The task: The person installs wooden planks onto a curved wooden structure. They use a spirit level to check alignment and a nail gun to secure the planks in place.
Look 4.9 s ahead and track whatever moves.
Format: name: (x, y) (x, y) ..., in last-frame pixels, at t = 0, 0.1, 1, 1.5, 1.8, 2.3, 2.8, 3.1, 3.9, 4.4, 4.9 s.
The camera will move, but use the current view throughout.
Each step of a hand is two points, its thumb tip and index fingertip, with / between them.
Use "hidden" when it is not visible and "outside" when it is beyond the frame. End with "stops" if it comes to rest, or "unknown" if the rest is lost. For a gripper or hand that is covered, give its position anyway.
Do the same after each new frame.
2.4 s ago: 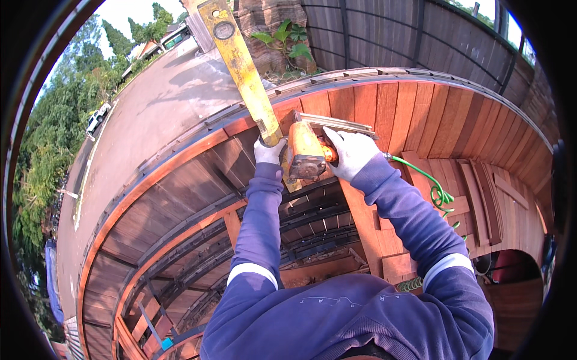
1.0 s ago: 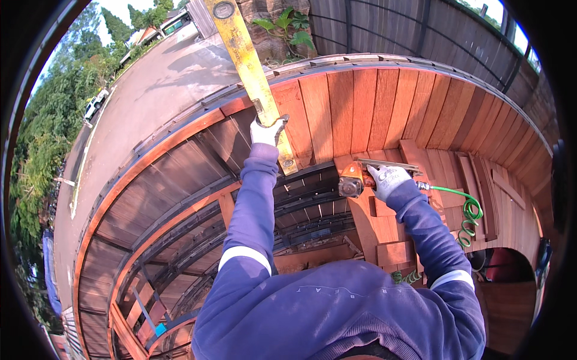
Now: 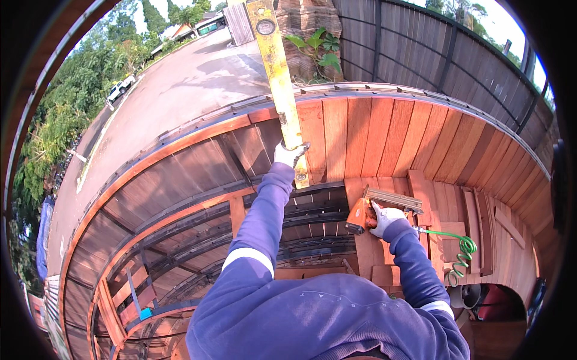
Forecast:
yellow spirit level: (281, 92) (283, 92) (283, 104) (285, 106) (283, 104) (286, 105) (284, 103) (285, 102) (284, 103) (290, 110) (288, 111)
orange pneumatic nail gun: (372, 211) (372, 212) (344, 210) (336, 202) (335, 204) (327, 205) (331, 205) (332, 204) (355, 212) (332, 202) (330, 208)
right hand: (372, 227)/(375, 203) (371, 228)/(375, 203) (353, 218)/(348, 199) (345, 208)/(339, 193) (343, 212)/(340, 195) (337, 210)/(332, 196) (341, 212)/(336, 195) (336, 211)/(337, 194) (364, 219)/(356, 202) (344, 205)/(334, 192) (341, 211)/(329, 199)

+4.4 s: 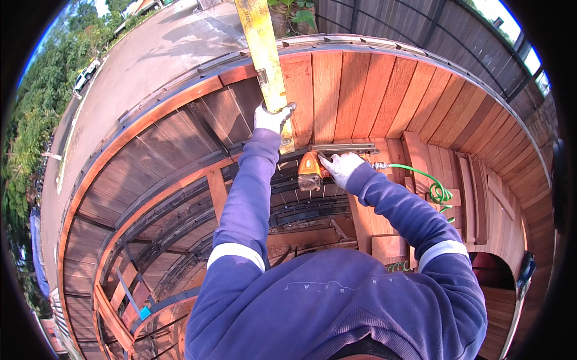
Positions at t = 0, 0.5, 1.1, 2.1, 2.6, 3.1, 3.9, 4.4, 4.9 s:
yellow spirit level: (268, 67) (265, 68) (266, 65) (267, 49) (260, 48) (259, 48) (247, 58) (201, 215) (370, 230)
orange pneumatic nail gun: (322, 167) (320, 175) (324, 174) (384, 167) (383, 165) (382, 166) (381, 165) (383, 168) (390, 171)
left hand: (294, 106)/(286, 100) (291, 107)/(283, 101) (292, 105)/(284, 99) (297, 111)/(286, 102) (274, 81)/(267, 73) (280, 84)/(276, 77) (273, 89)/(265, 86) (206, 200)/(211, 177) (359, 222)/(364, 192)
right hand: (336, 171)/(323, 156) (332, 178)/(319, 164) (335, 177)/(323, 164) (384, 182)/(386, 158) (384, 176)/(386, 157) (386, 174)/(386, 157) (386, 172)/(385, 157) (376, 184)/(382, 164) (368, 263)/(395, 226)

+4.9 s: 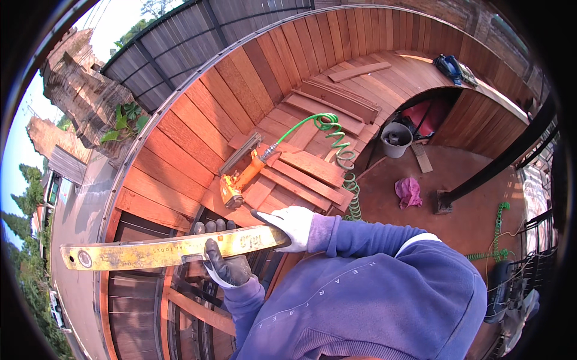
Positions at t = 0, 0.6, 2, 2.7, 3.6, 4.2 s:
yellow spirit level: (180, 250) (343, 103) (382, 92) (387, 102) stops
left hand: (206, 244)/(199, 225) (323, 223)/(325, 225) (315, 268)/(312, 269) (252, 262)/(254, 270) stops
right hand: (278, 249)/(258, 211) (370, 171)/(376, 152) (386, 120)/(386, 107) (318, 189)/(302, 168) stops

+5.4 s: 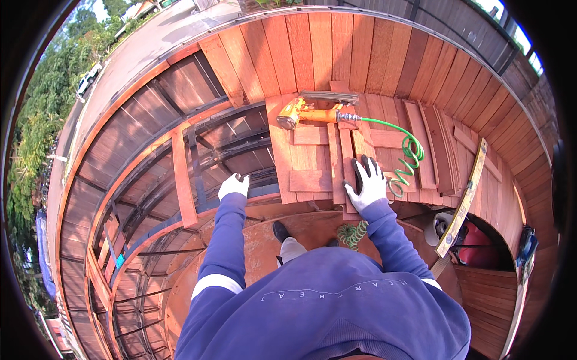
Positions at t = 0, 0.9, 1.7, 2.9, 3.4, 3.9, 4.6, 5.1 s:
yellow spirit level: (468, 198) (468, 198) (468, 198) (302, 77) (463, 193) (463, 193) (463, 193) (469, 187)
reddish-brown wooden plank: (444, 149) (444, 149) (442, 143) (308, 215) (165, 115) (198, 74) (212, 74) (207, 78)
left hand: (247, 176)/(239, 178) (243, 176)/(237, 180) (242, 174)/(235, 177) (283, 225)/(278, 202) (200, 142)/(196, 133) (221, 95)/(219, 89) (226, 96)/(219, 87) (195, 126)/(197, 122)
right hand: (347, 184)/(357, 160) (422, 179)/(426, 167) (448, 185)/(448, 182) (362, 197)/(354, 184) (335, 149)/(337, 135) (337, 178)/(343, 164) (384, 192)/(392, 182) (441, 230)/(463, 234)

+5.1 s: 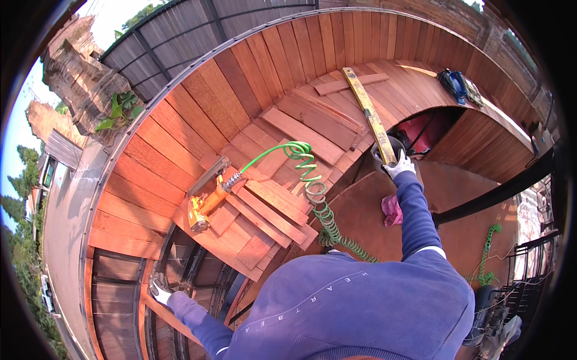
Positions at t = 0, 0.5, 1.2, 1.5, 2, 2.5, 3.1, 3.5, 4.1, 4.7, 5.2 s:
yellow spirit level: (371, 115) (341, 65) (108, 274) (98, 267) (101, 243) (99, 240) (95, 240) (97, 240) (98, 239) (93, 238) (90, 238)
left hand: (151, 280)/(150, 275) (144, 296)/(138, 293) (132, 281)/(127, 273) (119, 268)/(115, 265) (120, 244)/(116, 244) (121, 243)/(114, 242) (114, 241)/(110, 239) stops
right hand: (385, 166)/(403, 148) (353, 146)/(360, 139) (187, 294)/(170, 270) (211, 261)/(197, 249) (219, 257)/(206, 251) stops

